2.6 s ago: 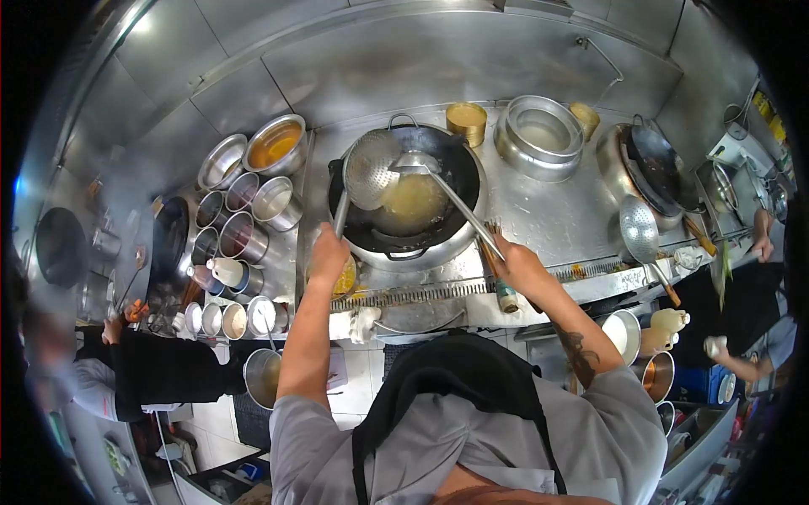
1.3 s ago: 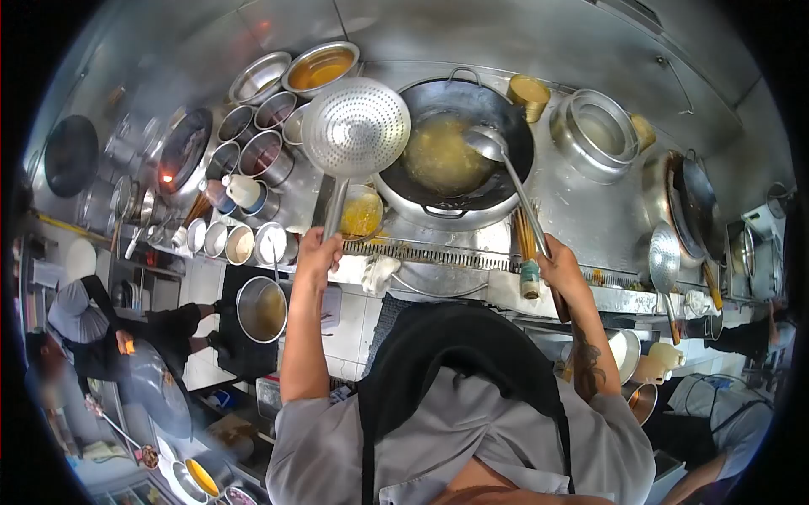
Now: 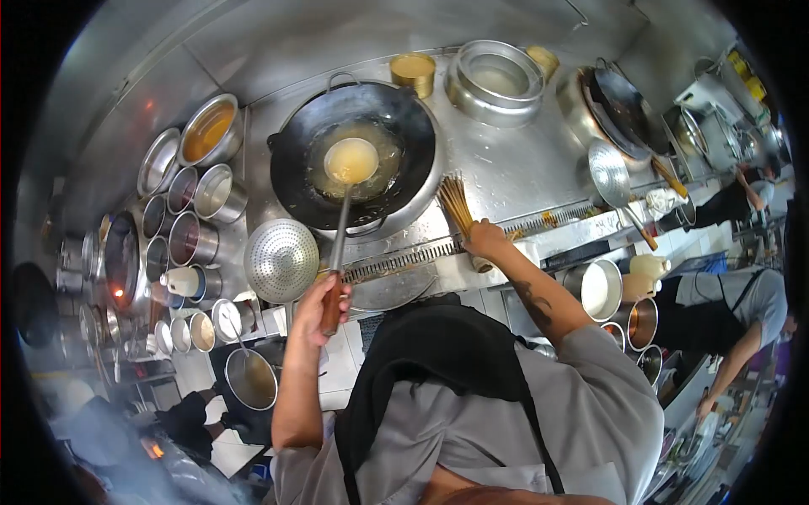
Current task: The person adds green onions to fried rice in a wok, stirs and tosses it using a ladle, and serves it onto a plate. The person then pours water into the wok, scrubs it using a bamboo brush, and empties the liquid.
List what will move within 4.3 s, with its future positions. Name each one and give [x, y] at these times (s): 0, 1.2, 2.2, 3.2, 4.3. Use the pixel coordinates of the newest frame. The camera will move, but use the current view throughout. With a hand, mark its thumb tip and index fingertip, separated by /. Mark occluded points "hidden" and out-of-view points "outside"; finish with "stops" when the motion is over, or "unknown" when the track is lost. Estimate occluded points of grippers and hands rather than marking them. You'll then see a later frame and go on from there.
long-handled steel ladle: [344, 217] [294, 225] [295, 229] [288, 228] [279, 230]
bamboo wok brush: [461, 215] [355, 170] [353, 175] [366, 170] [372, 163]
left hand: [330, 277]/[341, 276] [260, 273]/[254, 270] [269, 285]/[266, 279] [257, 289]/[252, 279] [236, 269]/[237, 267]
right hand: [466, 244]/[474, 230] [390, 172]/[392, 162] [380, 178]/[395, 174] [387, 170]/[394, 166] [403, 161]/[406, 156]

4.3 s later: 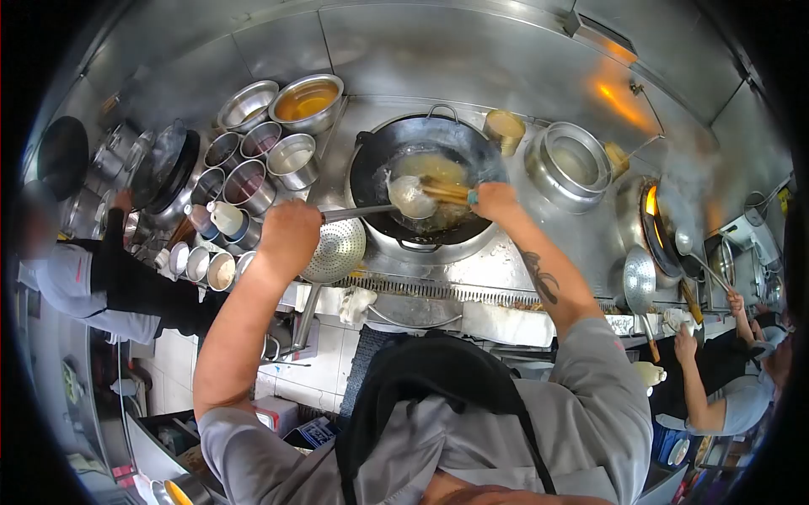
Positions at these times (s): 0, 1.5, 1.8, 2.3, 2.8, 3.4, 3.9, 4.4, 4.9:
long-handled steel ladle: [360, 211] [371, 215] [373, 226] [371, 225] [375, 229] [381, 220] [399, 233] [434, 186] [515, 255]
bamboo wok brush: [451, 193] [443, 195] [436, 178] [441, 180] [456, 194] [464, 167] [460, 186] [548, 219] [554, 271]
left hand: [307, 225]/[307, 223] [319, 243]/[310, 237] [315, 282]/[302, 288] [320, 281]/[310, 275] [320, 281]/[308, 279] [332, 294]/[323, 292] [385, 289]/[381, 290] [406, 285]/[400, 256] [488, 306]/[490, 288]
right hand: [477, 202]/[481, 200] [467, 203]/[474, 196] [461, 190]/[468, 184] [468, 194]/[475, 185] [477, 199]/[484, 192] [482, 190]/[487, 190] [480, 204]/[483, 201] [547, 246]/[547, 249] [558, 280]/[548, 288]

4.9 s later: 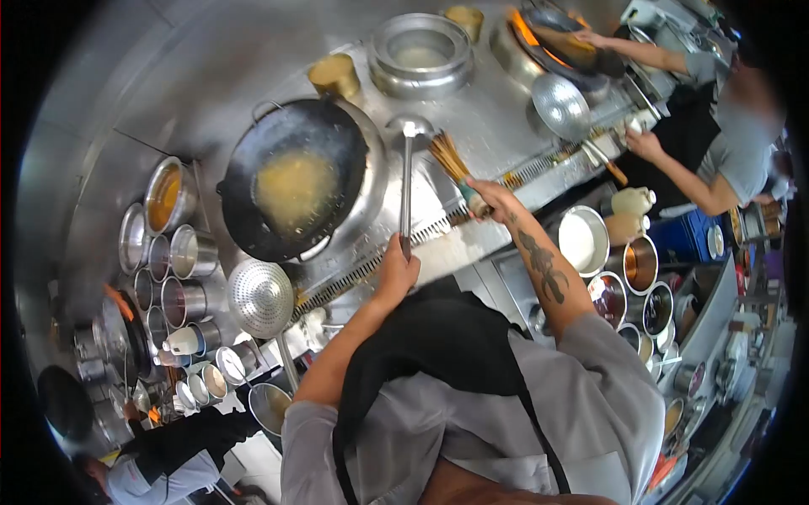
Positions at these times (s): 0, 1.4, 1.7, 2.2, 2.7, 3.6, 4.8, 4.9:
long-handled steel ladle: [407, 187] [421, 201] stops
bamboo wok brush: [458, 173] [418, 145] [296, 223] [243, 201] [275, 221] [316, 201] [326, 147] [311, 180]
left hand: [412, 256]/[403, 236] [334, 254]/[326, 246] [326, 251]/[324, 254] [317, 258]/[317, 257] [301, 333]/[299, 327] [362, 397]/[367, 398] [376, 410]/[379, 409] [376, 411]/[378, 410]
right hand: [467, 179]/[464, 191] [447, 177]/[443, 171] [325, 209]/[319, 194] [264, 204]/[266, 192] [295, 212]/[296, 197] [338, 193]/[342, 183] [350, 142]/[343, 124] [338, 169]/[332, 149]

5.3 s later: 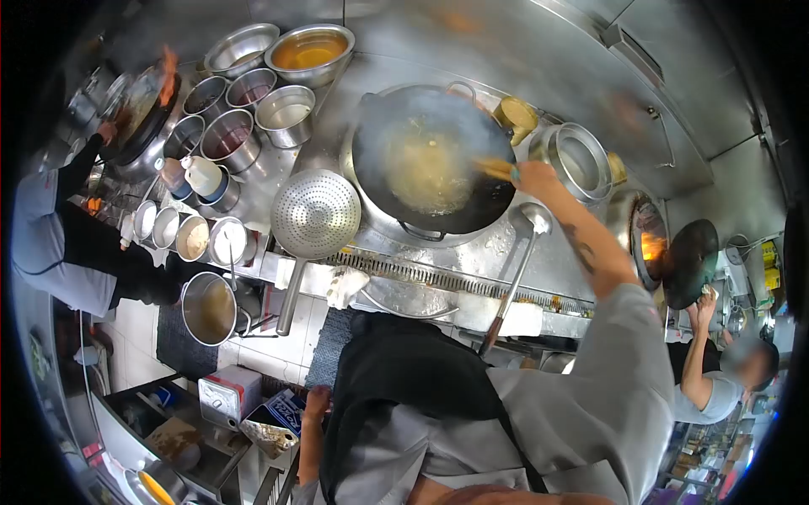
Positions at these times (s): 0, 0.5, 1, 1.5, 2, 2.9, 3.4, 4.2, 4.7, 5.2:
bamboo wok brush: [499, 169] [420, 202] [452, 168] [486, 181] [411, 181] [457, 149] [428, 142] [449, 149] [478, 184] [407, 162]
left hand: [329, 390]/[332, 392] [327, 400]/[331, 403] [328, 388]/[328, 391] [328, 397]/[325, 400] [323, 403]/[327, 408] [326, 396]/[330, 402] [327, 394]/[331, 398] [330, 393]/[329, 394] [327, 382]/[327, 389] [436, 244]/[436, 238]
right hand: [513, 180]/[521, 172] [446, 213]/[455, 202] [467, 183]/[474, 177] [508, 198]/[514, 190] [436, 197]/[442, 186] [470, 166]/[475, 161] [438, 162]/[447, 159] [459, 171]/[467, 164] [499, 200]/[508, 194] [425, 184]/[436, 179]

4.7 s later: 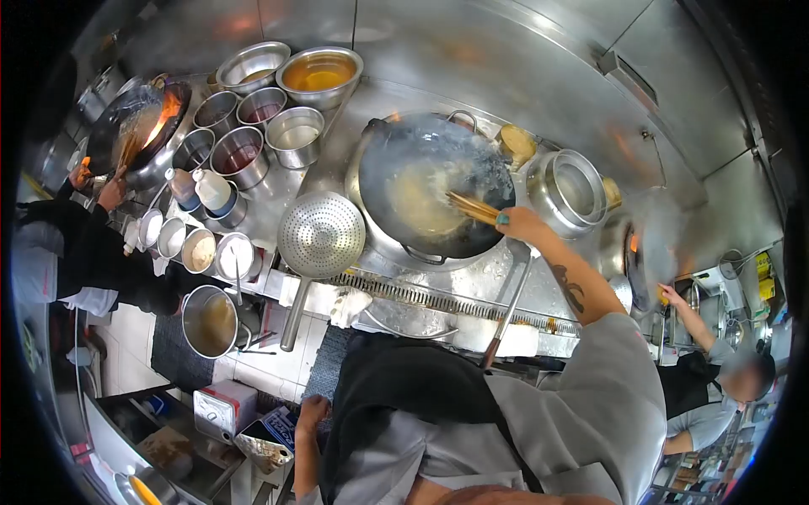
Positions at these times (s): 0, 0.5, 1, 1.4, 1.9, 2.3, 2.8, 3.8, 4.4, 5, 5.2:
bamboo wok brush: [479, 211] [413, 189] [455, 214] [472, 199] [433, 219] [445, 224] [489, 187] [559, 271] [561, 337] [581, 298] [582, 290]
white cloth: [349, 306] [349, 306] [349, 306] [349, 306] [349, 306] [349, 306] [349, 306] [357, 298] [398, 273] [404, 253] [388, 263]
left hand: [327, 399]/[327, 405] [439, 267]/[439, 262] [446, 265]/[440, 265] [446, 264]/[439, 265] [446, 270]/[446, 260] [405, 325]/[403, 314] [362, 352]/[357, 345] [357, 313]/[347, 281] [392, 246]/[409, 258] [417, 249]/[416, 250] [402, 262]/[402, 262]
right hand: [498, 226]/[507, 220] [429, 210]/[440, 205] [470, 230]/[480, 223] [491, 214]/[497, 210] [454, 234]/[460, 228] [464, 240]/[472, 238] [501, 205]/[510, 202] [561, 300]/[569, 297] [560, 351]/[555, 359] [579, 327]/[572, 325] [581, 321]/[574, 317]

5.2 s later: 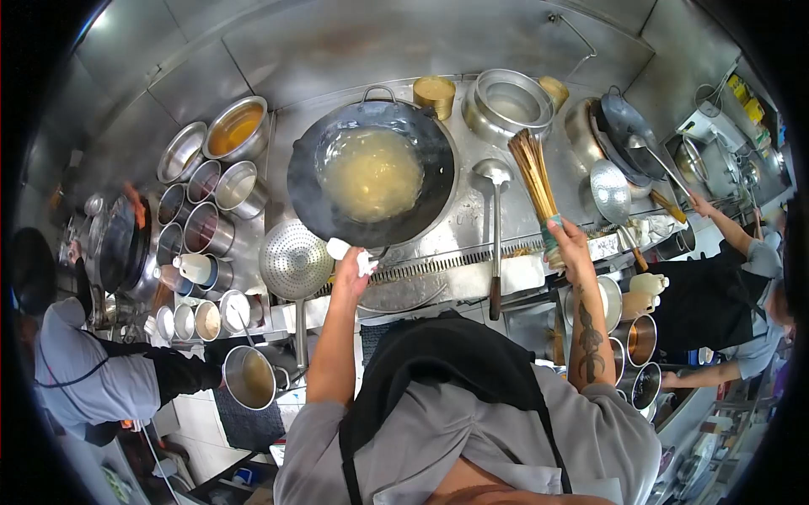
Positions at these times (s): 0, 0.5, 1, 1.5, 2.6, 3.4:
bamboo wok brush: [538, 191] [469, 180] [399, 199] [435, 114] [451, 152] [474, 224]
black two-handled wok: [372, 174] [366, 183] [375, 163] [407, 142] [391, 151] [370, 174]
white cloth: [350, 255] [341, 259] [349, 231] [392, 200] [360, 219] [356, 246]
left hand: [361, 248]/[362, 248] [356, 256]/[355, 255] [362, 231]/[356, 228] [409, 208]/[376, 186] [375, 223]/[347, 206] [365, 235]/[368, 236]
right hand: [551, 222]/[547, 222] [491, 213]/[485, 208] [415, 225]/[412, 219] [439, 137]/[437, 142] [451, 186]/[456, 181] [479, 249]/[483, 250]

